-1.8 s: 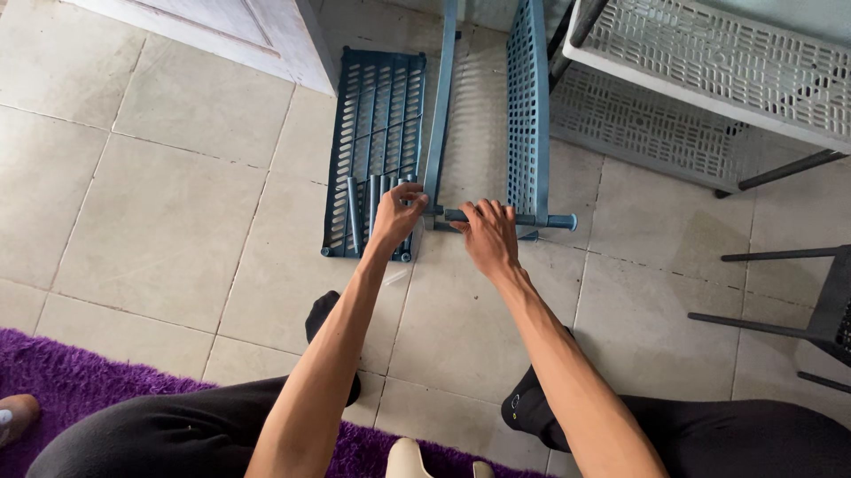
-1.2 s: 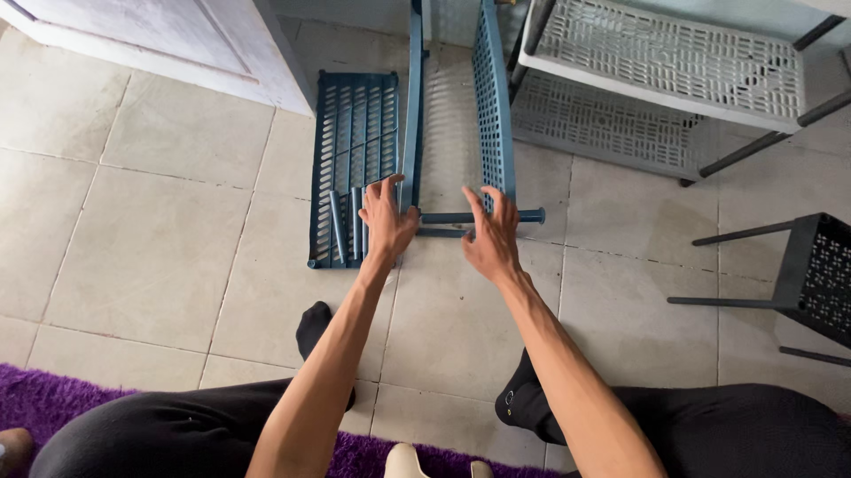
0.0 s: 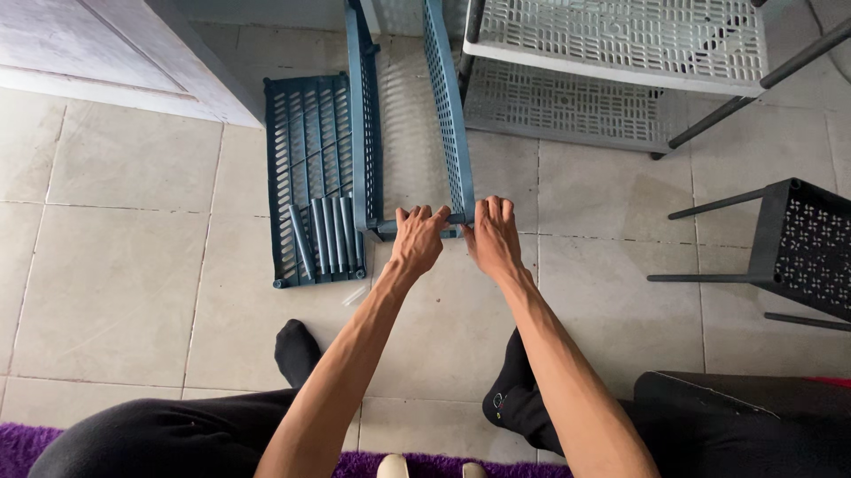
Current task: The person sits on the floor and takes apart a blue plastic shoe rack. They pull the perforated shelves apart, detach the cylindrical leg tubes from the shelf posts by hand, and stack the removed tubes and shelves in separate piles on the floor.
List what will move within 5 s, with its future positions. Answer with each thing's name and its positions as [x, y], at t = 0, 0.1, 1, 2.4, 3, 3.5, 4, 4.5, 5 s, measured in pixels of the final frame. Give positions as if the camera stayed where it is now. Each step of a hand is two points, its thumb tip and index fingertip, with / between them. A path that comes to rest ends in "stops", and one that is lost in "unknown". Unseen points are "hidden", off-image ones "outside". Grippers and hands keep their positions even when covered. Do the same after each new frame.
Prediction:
blue perforated shelf with feet: [448, 109] [449, 110] [447, 109] [450, 113] [443, 112] [421, 118] [418, 133] [416, 146] [416, 150]
blue cylindrical leg tube: [418, 222] [418, 222] [422, 224] [405, 232] [385, 229] [375, 229] [384, 231] [383, 225] [365, 222]
left hand: [440, 224]/[446, 214] [441, 223]/[447, 214] [444, 219]/[434, 225] [416, 232]/[415, 221] [389, 231]/[388, 226] [377, 230]/[375, 222] [399, 242]/[389, 219] [388, 235]/[384, 213] [362, 242]/[361, 215]
right hand: [465, 229]/[478, 211] [464, 229]/[479, 212] [466, 229]/[479, 209] [464, 227]/[481, 207] [461, 234]/[476, 203] [441, 239]/[444, 217] [424, 249]/[424, 230] [411, 254]/[412, 239] [432, 233]/[431, 212]

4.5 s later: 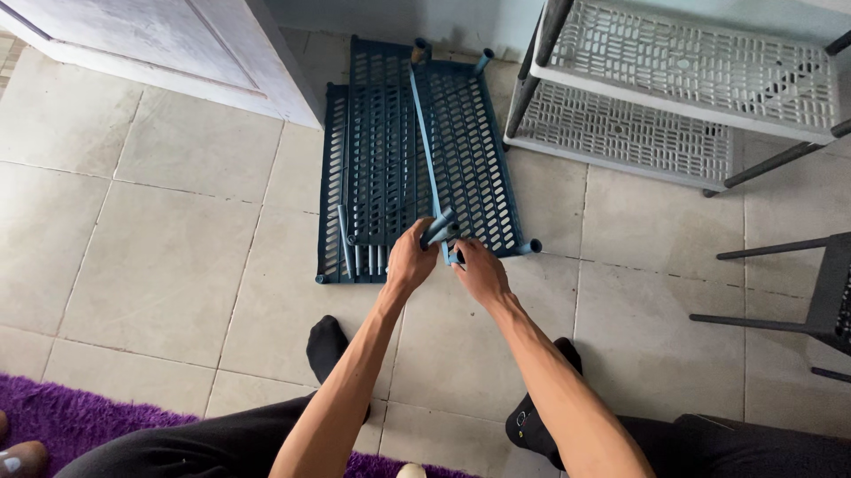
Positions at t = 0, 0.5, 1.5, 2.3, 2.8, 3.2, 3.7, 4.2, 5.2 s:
blue perforated shelf panel: [388, 139] [388, 139] [388, 139] [388, 139] [388, 139] [388, 139] [388, 139] [378, 144] [370, 126]
blue cylindrical leg tube: [429, 232] [412, 228] [418, 228] [326, 247] [330, 241] [324, 246] stops
blue cylindrical leg tube: [440, 235] [440, 235] [440, 235] [440, 235] [440, 235] [440, 235] [440, 235] [433, 238] [434, 217]
left hand: [434, 243]/[433, 221] [408, 247]/[410, 221] [381, 241]/[367, 198] [279, 252]/[283, 235] [293, 245]/[298, 232] [312, 244]/[315, 229] [379, 236]/[385, 223] [391, 244]/[396, 231] [373, 222]/[374, 217]
right hand: [453, 264]/[456, 249] [474, 246]/[476, 225] [440, 250]/[445, 240] [327, 268]/[338, 268] [332, 259]/[341, 254] [359, 261]/[360, 256] [428, 254]/[432, 253] [437, 233]/[441, 233] [452, 205]/[440, 210]

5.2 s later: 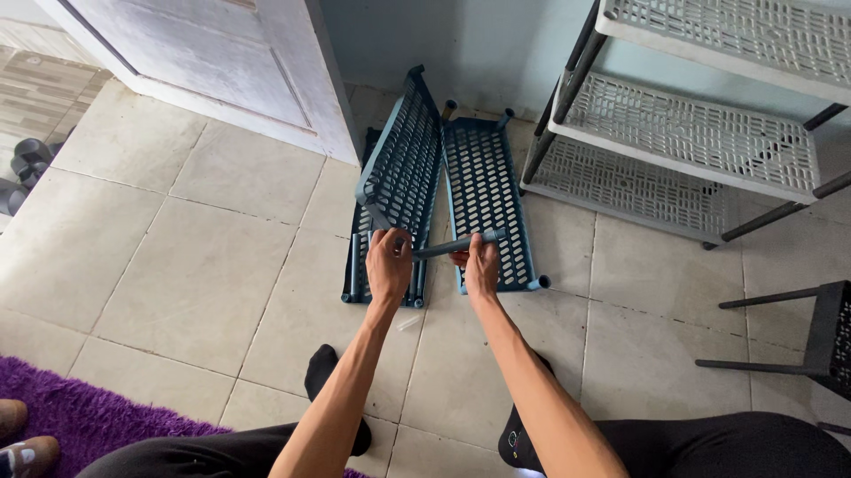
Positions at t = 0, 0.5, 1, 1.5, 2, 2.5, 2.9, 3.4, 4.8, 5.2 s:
blue perforated shelf panel: [403, 162] [412, 156] [401, 159] [406, 186] [405, 187] [405, 185] [406, 184] [404, 183] [409, 191] [409, 188]
blue cylindrical leg tube: [460, 244] [462, 245] [466, 225] [458, 213] [452, 214] [450, 222] [457, 229] [450, 217] [459, 209] [487, 212]
left hand: [407, 241]/[408, 238] [415, 236]/[390, 209] [413, 232]/[395, 214] [415, 246]/[417, 253] [403, 265]/[418, 254] [408, 263]/[416, 259] [407, 263]/[415, 261] [408, 259]/[414, 257] [414, 262]/[422, 259] [415, 267]/[422, 265]
right hand: [478, 234]/[465, 239] [482, 240]/[468, 242] [480, 214]/[468, 217] [455, 200]/[447, 206] [446, 215]/[440, 218] [424, 214]/[440, 241] [431, 223]/[443, 248] [427, 217]/[438, 238] [441, 208]/[449, 236] [474, 221]/[471, 225]

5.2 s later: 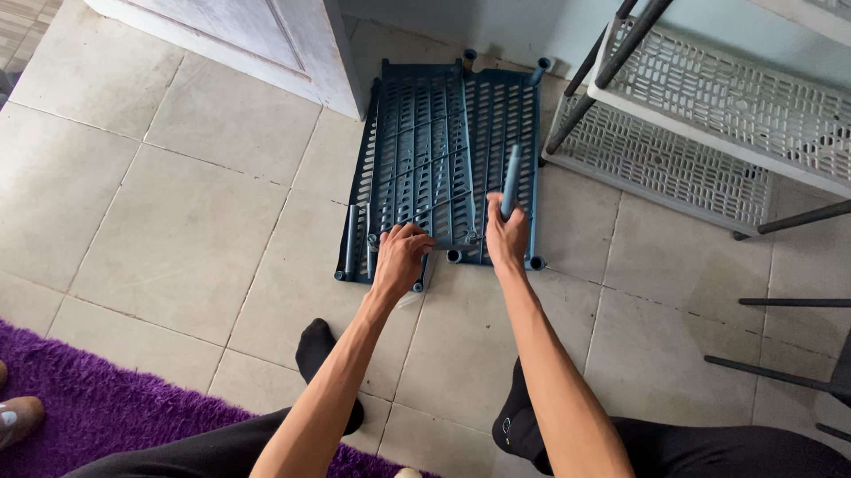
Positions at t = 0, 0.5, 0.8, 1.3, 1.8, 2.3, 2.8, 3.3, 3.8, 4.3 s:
blue perforated shelf panel: [422, 153] [424, 151] [437, 147] [505, 162] stops
blue cylindrical leg tube: [509, 190] [493, 209] [508, 221] [564, 244] [570, 239] [567, 227] [448, 212] [389, 228] [390, 233] [400, 229]
left hand: [425, 248]/[433, 245] [392, 232]/[385, 204] [388, 225]/[383, 213] [453, 251]/[446, 234] [462, 247]/[451, 225] [453, 230]/[444, 213] [365, 207]/[377, 204] [321, 228]/[337, 228] [339, 231]/[354, 232] [347, 227]/[361, 228]
right hand: [493, 199]/[490, 202] [472, 223]/[476, 216] [484, 232]/[484, 220] [546, 258]/[551, 249] [551, 248]/[557, 238] [550, 235]/[551, 240] [436, 224]/[440, 222] [402, 237]/[383, 225] [382, 247]/[382, 231] [384, 250]/[389, 215]

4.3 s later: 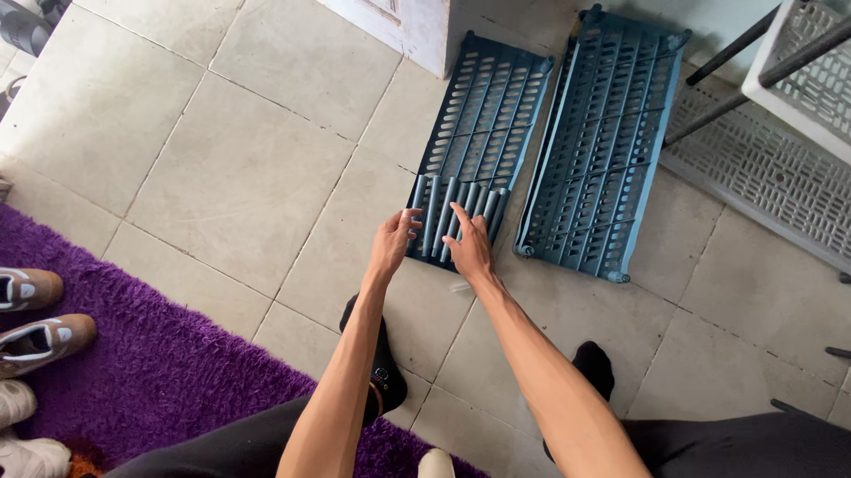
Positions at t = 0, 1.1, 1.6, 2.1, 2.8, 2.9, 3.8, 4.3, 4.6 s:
blue perforated shelf panel: [604, 143] [596, 157] [589, 148] [593, 157] [587, 160] [587, 162] [581, 161] [598, 149] [607, 134]
blue cylindrical leg tube: [465, 219] [498, 283] stops
left hand: [407, 210]/[420, 211] [528, 264]/[519, 226] [530, 272]/[519, 236] [529, 275]/[526, 242] [525, 285]/[522, 238] [538, 291]/[544, 243] [517, 255]/[519, 218] [525, 258]/[529, 222] [515, 280]/[522, 226]
right hand: [444, 240]/[454, 201] [616, 313]/[637, 275] [611, 308]/[629, 267] [608, 310]/[626, 277] [617, 314]/[625, 290] [622, 307]/[617, 284] [616, 310]/[626, 277] [636, 295]/[633, 276] [638, 300]/[638, 276]

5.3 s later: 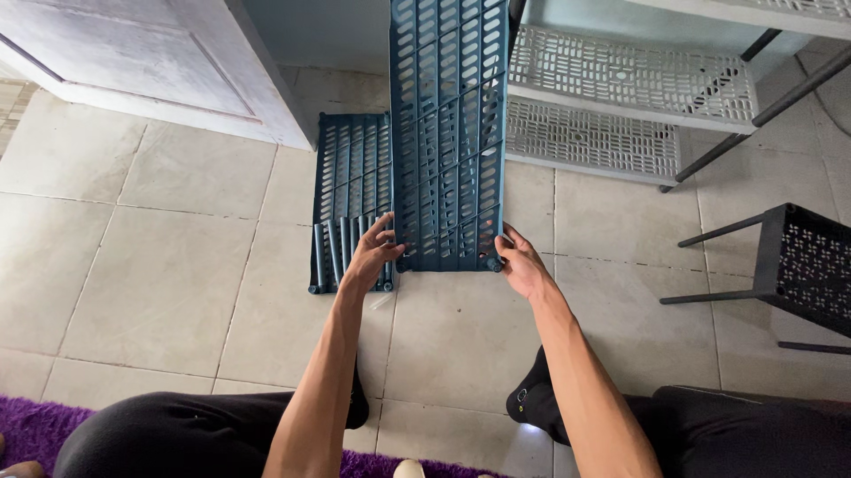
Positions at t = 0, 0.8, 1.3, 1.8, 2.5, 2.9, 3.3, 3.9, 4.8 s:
blue perforated shelf panel: [448, 126] [447, 135] [446, 139] [407, 168] [448, 188] [436, 157] [440, 141] [412, 136] [364, 177]
left hand: [402, 249]/[395, 214] [398, 232]/[393, 210] [409, 211]/[411, 198] [429, 198]/[426, 189] [423, 223]/[430, 205] [411, 217]/[418, 203] [405, 236]/[394, 210] [383, 239]/[370, 213] [341, 265]/[335, 244]
right hand: [494, 240]/[490, 222] [495, 236]/[489, 223] [492, 230]/[490, 217] [463, 250]/[467, 224] [521, 238]/[517, 243] [507, 221]/[502, 223] [494, 216]/[489, 216] [465, 217]/[465, 215] [412, 252]/[410, 249]

